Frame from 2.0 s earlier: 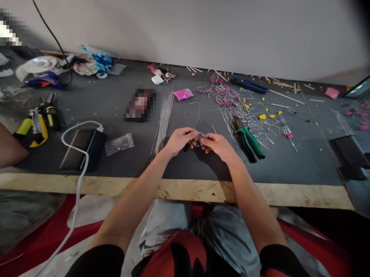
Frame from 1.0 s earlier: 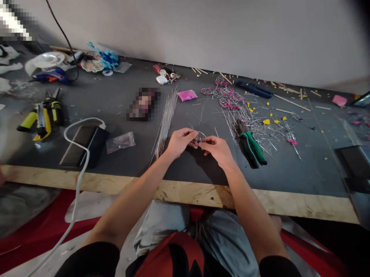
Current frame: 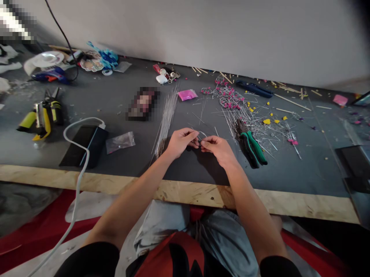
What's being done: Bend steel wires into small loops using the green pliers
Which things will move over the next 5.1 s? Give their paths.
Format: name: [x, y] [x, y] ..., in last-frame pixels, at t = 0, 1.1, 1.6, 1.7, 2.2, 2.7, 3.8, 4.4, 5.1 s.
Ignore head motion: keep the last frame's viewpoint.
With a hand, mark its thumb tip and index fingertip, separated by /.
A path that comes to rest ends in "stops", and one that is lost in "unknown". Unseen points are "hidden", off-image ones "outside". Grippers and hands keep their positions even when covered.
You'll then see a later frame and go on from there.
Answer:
left hand: [199, 133]/[198, 136] [199, 133]/[198, 136] [199, 133]/[198, 136] [199, 133]/[197, 136] [199, 132]/[198, 135] [198, 132]/[198, 135] [198, 131]/[198, 135] [201, 142]/[205, 140] [199, 134]/[200, 137]

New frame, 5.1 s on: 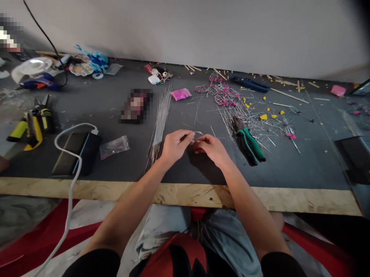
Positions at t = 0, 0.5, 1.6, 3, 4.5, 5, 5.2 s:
left hand: [193, 134]/[195, 137] [191, 131]/[191, 134] [192, 132]/[194, 132] [192, 131]/[193, 127] [190, 132]/[191, 129] [190, 130]/[192, 132] [191, 131]/[192, 132]
right hand: [196, 142]/[198, 143] [197, 144]/[196, 146] [196, 141]/[196, 145] [199, 136]/[197, 136] stops

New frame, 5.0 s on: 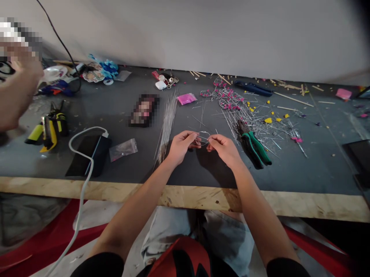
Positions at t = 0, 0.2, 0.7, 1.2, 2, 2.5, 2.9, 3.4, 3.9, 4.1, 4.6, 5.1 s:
left hand: [197, 134]/[198, 136] [197, 134]/[198, 136] [196, 132]/[197, 135] [195, 134]/[196, 137] [198, 137]/[201, 138] [196, 134]/[197, 136] [197, 134]/[198, 136] [201, 144]/[207, 140] [194, 133]/[195, 136] [194, 135]/[195, 138] [195, 134]/[197, 135] [197, 135]/[199, 137]
right hand: [209, 139]/[207, 141] [208, 139]/[205, 141] [206, 140]/[203, 141] [204, 144]/[203, 144] [206, 141]/[205, 140] [206, 140]/[207, 133] [207, 139]/[208, 134] [206, 141]/[207, 141] [205, 143]/[202, 142] [203, 145]/[200, 146] [207, 138]/[206, 136] [205, 140]/[204, 139]

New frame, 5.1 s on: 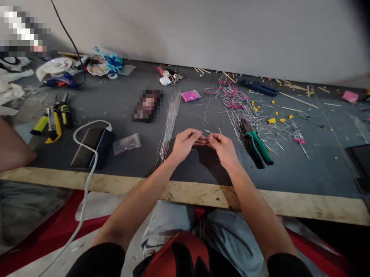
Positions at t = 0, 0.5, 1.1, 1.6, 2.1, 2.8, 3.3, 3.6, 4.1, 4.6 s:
left hand: [201, 132]/[202, 134] [202, 135]/[205, 135] [199, 131]/[200, 134] [198, 130]/[198, 132] [200, 130]/[200, 132] [198, 133]/[198, 136] [200, 133]/[198, 127] [201, 134]/[200, 127] stops

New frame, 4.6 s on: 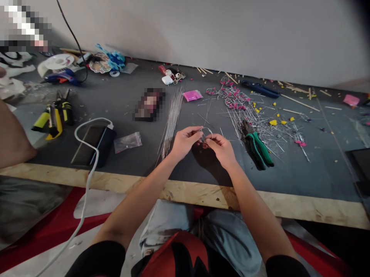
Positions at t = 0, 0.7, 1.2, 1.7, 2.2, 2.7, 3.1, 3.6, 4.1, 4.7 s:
curved steel wire loop: [206, 134] [207, 137] [209, 139] [207, 141] [207, 140] [205, 141] [205, 142] [208, 144] [208, 145] [205, 143]
left hand: [202, 133]/[203, 128] [205, 136]/[207, 132] [206, 136]/[208, 132] [205, 136]/[207, 132] [205, 137]/[206, 133] [203, 135]/[205, 135] [204, 136]/[204, 136] [208, 143]/[210, 137] [208, 145]/[208, 143] [206, 139]/[205, 137]
right hand: [207, 140]/[206, 138] [207, 141]/[206, 140] [207, 141]/[206, 139] [211, 139]/[208, 138] [210, 139]/[207, 138] [209, 140]/[206, 139] [209, 140]/[206, 139] [210, 139]/[208, 141] [209, 141]/[208, 147] [207, 142]/[206, 136]

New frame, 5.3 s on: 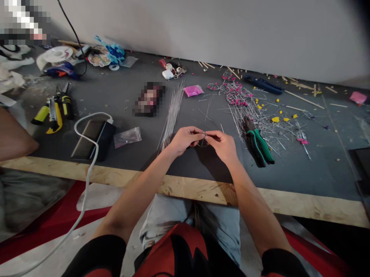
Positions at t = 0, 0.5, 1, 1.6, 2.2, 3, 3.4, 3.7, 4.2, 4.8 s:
right hand: [207, 137]/[204, 134] [207, 137]/[207, 139] [210, 134]/[211, 139] [209, 134]/[208, 130] [208, 135]/[205, 131] [207, 136]/[205, 137] [208, 136]/[205, 138] [209, 137]/[206, 141] [206, 139]/[204, 133] [206, 136]/[203, 133]

